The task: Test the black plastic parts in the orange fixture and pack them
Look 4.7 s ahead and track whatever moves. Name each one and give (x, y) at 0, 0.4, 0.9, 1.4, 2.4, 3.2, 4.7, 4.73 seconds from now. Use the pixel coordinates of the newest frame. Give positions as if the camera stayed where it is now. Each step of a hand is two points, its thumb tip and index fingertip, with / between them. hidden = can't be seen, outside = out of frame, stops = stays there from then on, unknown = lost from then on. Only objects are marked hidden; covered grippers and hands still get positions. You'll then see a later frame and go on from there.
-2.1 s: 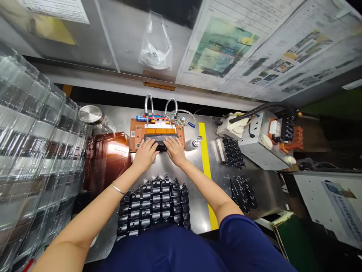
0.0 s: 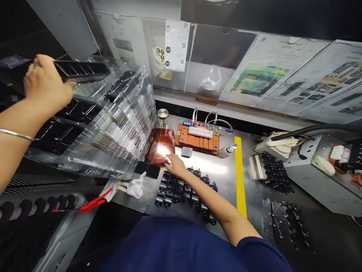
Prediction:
amber film strip: hidden (162, 156) (170, 152) (166, 171) (172, 166) (166, 182) (224, 157) (223, 155)
right hand: (166, 166)/(165, 156) (165, 162)/(163, 161) (164, 167)/(165, 160) (170, 167)/(167, 167) (183, 154)/(185, 157) (166, 180)/(162, 181) (231, 158)/(226, 159) (231, 158)/(226, 159)

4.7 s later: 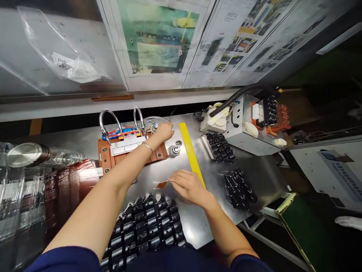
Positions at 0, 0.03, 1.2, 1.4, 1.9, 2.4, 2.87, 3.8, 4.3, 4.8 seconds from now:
black plastic part: hidden hidden hidden hidden (175, 219) (175, 219) (168, 183) (132, 149) (133, 167) (127, 247)
amber film strip: (163, 184) (160, 183) (131, 148) (131, 148) (131, 147) (129, 149) (122, 153) hidden hidden hidden
left hand: (174, 132)/(172, 128) (173, 133)/(172, 129) (113, 152)/(109, 156) (113, 153)/(109, 156) (114, 153)/(110, 156) (109, 157)/(108, 155) (100, 176)/(101, 170) (125, 160)/(128, 154) (122, 177)/(112, 168) outside
right hand: (172, 182)/(167, 184) (171, 182)/(166, 184) (149, 147)/(150, 148) (149, 147)/(150, 148) (149, 146)/(150, 148) (164, 185)/(169, 179) (169, 194)/(168, 182) (169, 127)/(167, 125) (150, 169)/(149, 154) outside

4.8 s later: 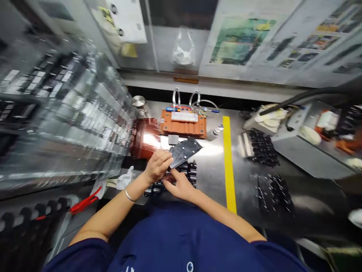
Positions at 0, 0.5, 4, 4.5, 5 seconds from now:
black plastic part: (184, 152) outside hidden hidden hidden
clear tray of black parts: (37, 87) (37, 87) outside outside outside
left hand: (164, 163)/(172, 161) outside outside unknown
right hand: (167, 176)/(164, 170) (178, 175)/(175, 171) outside outside outside

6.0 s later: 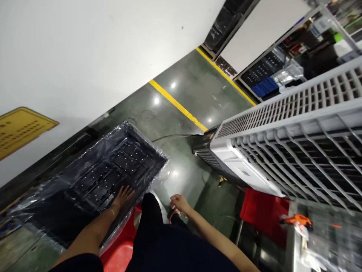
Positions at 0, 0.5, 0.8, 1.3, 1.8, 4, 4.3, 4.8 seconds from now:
right hand: (172, 202)/(169, 201) (219, 239)/(215, 238) outside outside outside unknown

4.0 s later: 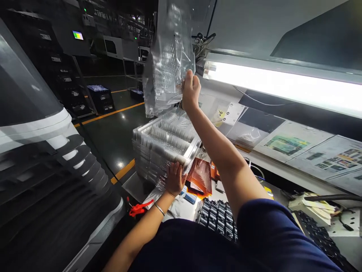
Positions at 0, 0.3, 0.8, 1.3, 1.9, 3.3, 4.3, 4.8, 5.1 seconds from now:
amber film strip: hidden hidden hidden (200, 184) (210, 192) (224, 195) (230, 202) (227, 199) (234, 200)
empty clear plastic tray: hidden (151, 115) (169, 130) (196, 131) stops
left hand: (185, 175)/(181, 166) (181, 179)/(174, 170) (183, 156)/(184, 151) (200, 193)/(200, 193) (208, 189)/(207, 192) (234, 202)/(232, 201) (239, 201)/(239, 204) (234, 195)/(233, 199) (238, 198)/(230, 199)

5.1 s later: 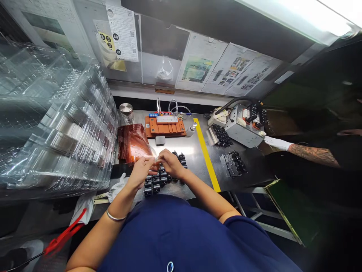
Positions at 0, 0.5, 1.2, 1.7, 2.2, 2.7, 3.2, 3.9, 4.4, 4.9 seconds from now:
black plastic part: hidden hidden hidden hidden hidden hidden (186, 156) (186, 156) (185, 158) (170, 123)
amber film strip: (155, 162) (158, 150) (188, 148) (211, 131) (197, 126) (173, 121) (170, 118) stops
left hand: (157, 158)/(154, 161) (157, 161)/(148, 158) (146, 160)/(142, 159) (175, 127)/(174, 126) (191, 118)/(193, 119) (164, 122)/(162, 125) (161, 120)/(158, 121) (162, 121)/(158, 122) (159, 126)/(157, 130) (168, 129)/(167, 127)
right hand: (159, 160)/(158, 164) (160, 163)/(161, 160) (204, 142)/(203, 146) (211, 137)/(208, 140) (201, 131)/(199, 133) (181, 120)/(181, 124) (179, 120)/(180, 122) (178, 120)/(181, 123) (186, 166)/(186, 165) (173, 131)/(169, 128)

